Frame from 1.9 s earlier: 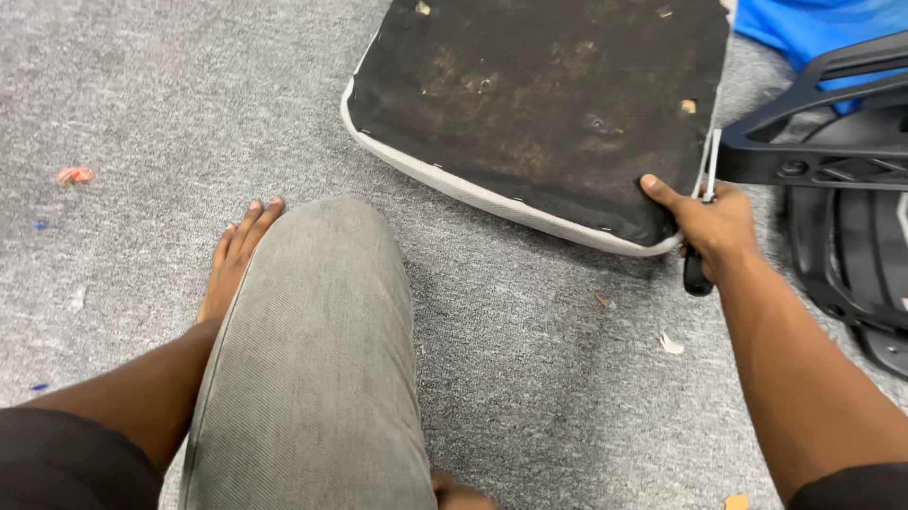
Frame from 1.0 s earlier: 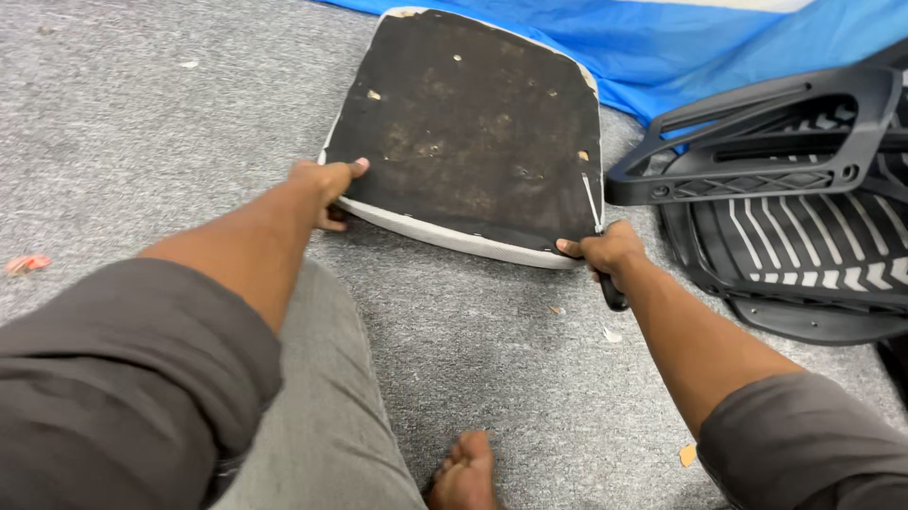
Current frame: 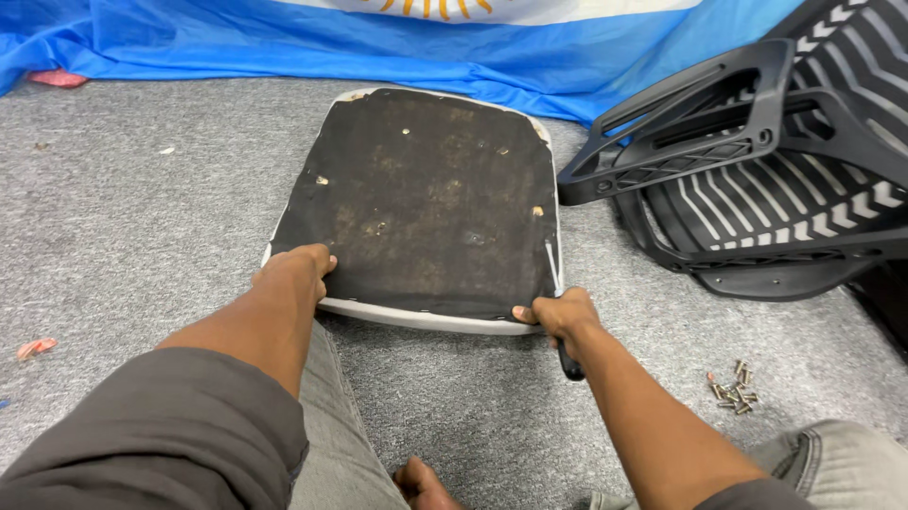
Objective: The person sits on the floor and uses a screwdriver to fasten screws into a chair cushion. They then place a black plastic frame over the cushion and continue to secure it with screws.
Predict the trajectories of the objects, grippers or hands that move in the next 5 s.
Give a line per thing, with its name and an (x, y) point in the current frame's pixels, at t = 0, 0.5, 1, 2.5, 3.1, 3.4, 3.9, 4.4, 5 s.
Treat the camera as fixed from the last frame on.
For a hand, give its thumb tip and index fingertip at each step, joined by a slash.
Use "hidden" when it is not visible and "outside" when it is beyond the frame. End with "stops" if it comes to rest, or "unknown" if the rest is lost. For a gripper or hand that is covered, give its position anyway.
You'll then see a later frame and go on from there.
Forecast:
black and gray seat cushion: (423, 201) (421, 190) (394, 193) stops
black-handled screwdriver: (560, 309) (573, 312) (660, 326) (717, 336) (703, 317) (663, 293) (596, 259) (529, 235) (517, 206)
small metal screw: hidden hidden hidden hidden hidden (632, 310) (573, 274) (462, 221) (456, 225)
left hand: (339, 266)/(269, 266) (433, 260)/(371, 224) (547, 274)/(540, 243) (644, 326)/(650, 318) (634, 324)/(638, 312) (630, 324)/(629, 301) (571, 284)/(576, 271) (469, 227)/(461, 216) (453, 227)/(455, 213)
right hand: (516, 311)/(541, 322) (524, 307)/(545, 315) (629, 319)/(640, 329) (702, 366)/(712, 360) (677, 333)/(693, 343) (640, 310)/(656, 316) (580, 280)/(590, 285) (548, 259)/(543, 231) (542, 206)/(542, 186)

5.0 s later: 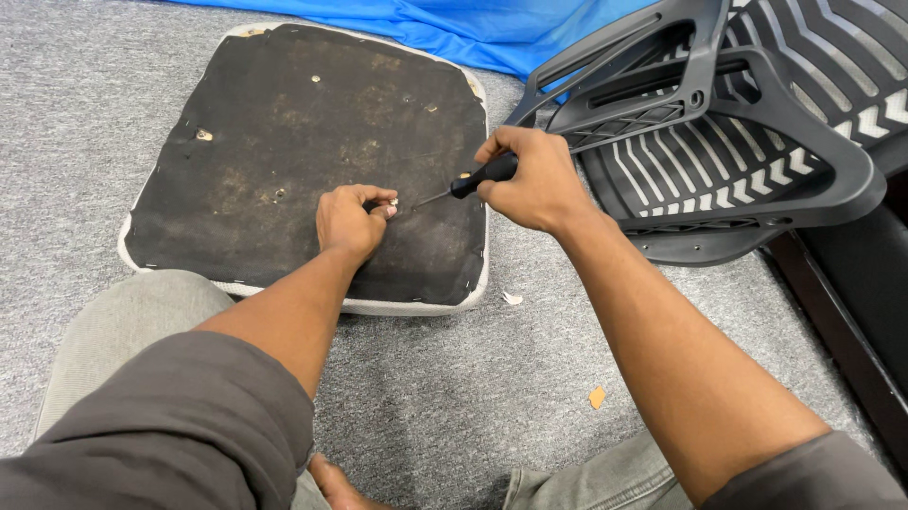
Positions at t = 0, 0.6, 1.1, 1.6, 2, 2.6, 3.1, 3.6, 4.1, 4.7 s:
black-handled screwdriver: (460, 187) (431, 155) (416, 155) (404, 154) (404, 156) (403, 152) (396, 155) (389, 158) (400, 154) (392, 156)
right hand: (487, 188)/(487, 165) (440, 140)/(459, 106) (418, 132)/(443, 109) (403, 123)/(430, 107) (413, 140)/(426, 125) (400, 131)/(421, 111) (394, 131)/(411, 112) (404, 150)/(392, 123) (402, 130)/(434, 126) (408, 152)/(396, 126)

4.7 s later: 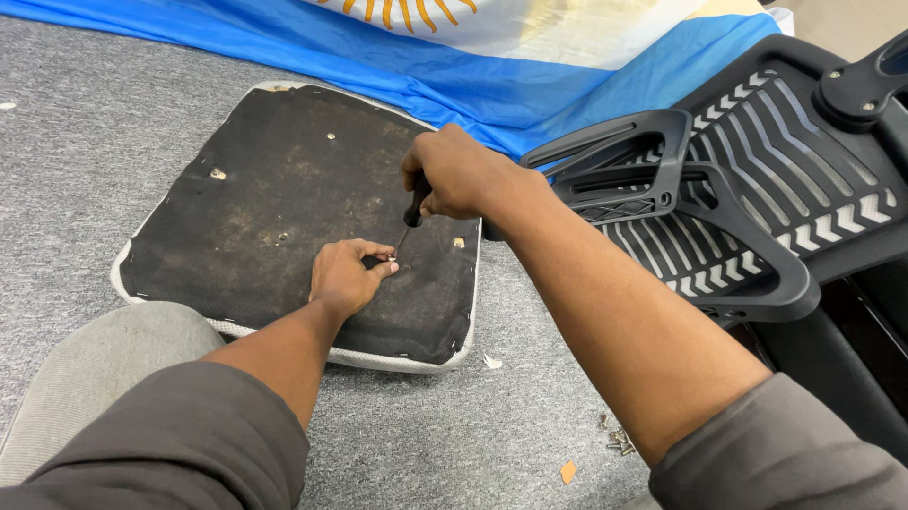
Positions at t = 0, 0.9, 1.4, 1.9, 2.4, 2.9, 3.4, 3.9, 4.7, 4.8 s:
right hand: (427, 216)/(419, 191) (404, 197)/(431, 176) (414, 191)/(425, 169) (413, 182)/(420, 158) (420, 198)/(442, 175) (407, 199)/(447, 203) (415, 194)/(436, 172) (419, 192)/(425, 162) (403, 185)/(442, 197) (405, 201)/(428, 183)

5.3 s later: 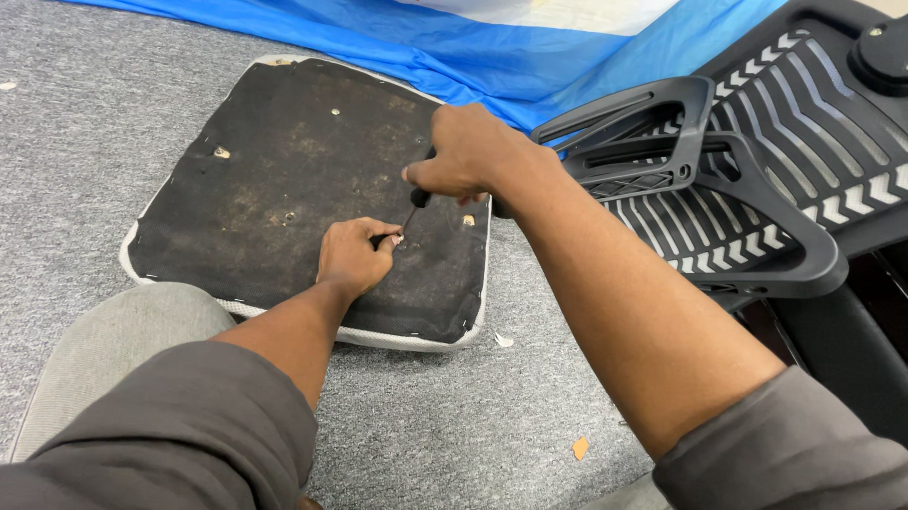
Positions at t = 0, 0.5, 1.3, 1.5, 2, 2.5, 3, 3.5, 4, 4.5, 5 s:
right hand: (421, 175)/(463, 189) (428, 173)/(438, 139) (436, 163)/(464, 178) (427, 183)/(440, 153) (422, 183)/(452, 192) (421, 170)/(460, 191) (431, 170)/(455, 186) (429, 179)/(445, 162) (433, 183)/(441, 153) (431, 180)/(441, 160) (426, 180)/(436, 148)

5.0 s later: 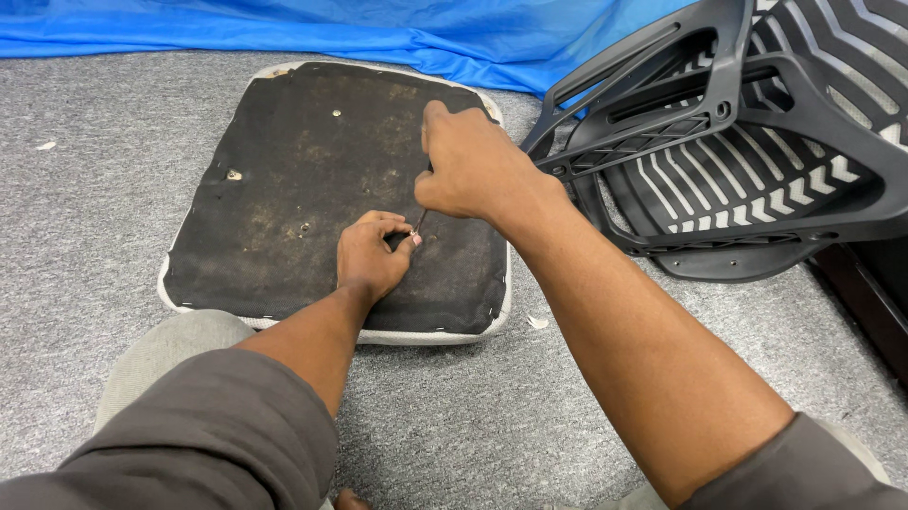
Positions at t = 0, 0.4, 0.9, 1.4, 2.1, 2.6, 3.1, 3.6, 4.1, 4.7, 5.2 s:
right hand: (431, 174)/(437, 140) (448, 183)/(457, 138) (445, 178)/(453, 144) (448, 167)/(453, 141) (425, 154)/(460, 175) (427, 153)/(455, 173) (414, 156)/(442, 167) (404, 161)/(437, 175) (417, 157)/(444, 180) (414, 164)/(454, 184) (406, 158)/(434, 145)

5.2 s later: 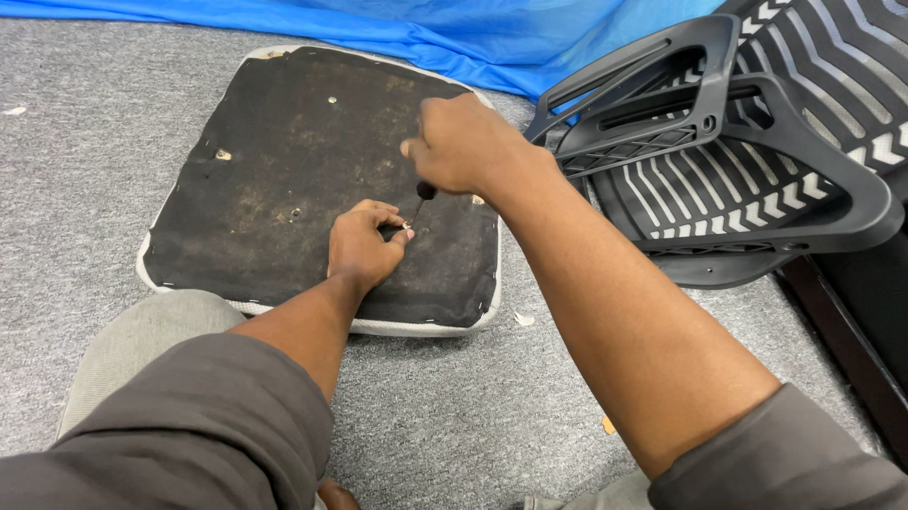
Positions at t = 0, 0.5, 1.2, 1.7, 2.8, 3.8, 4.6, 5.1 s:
right hand: (408, 150)/(436, 139) (413, 160)/(444, 147) (451, 186)/(464, 169) (445, 169)/(449, 147) (437, 157)/(460, 151) (429, 156)/(471, 169) (431, 150)/(452, 144) (429, 160)/(452, 141)

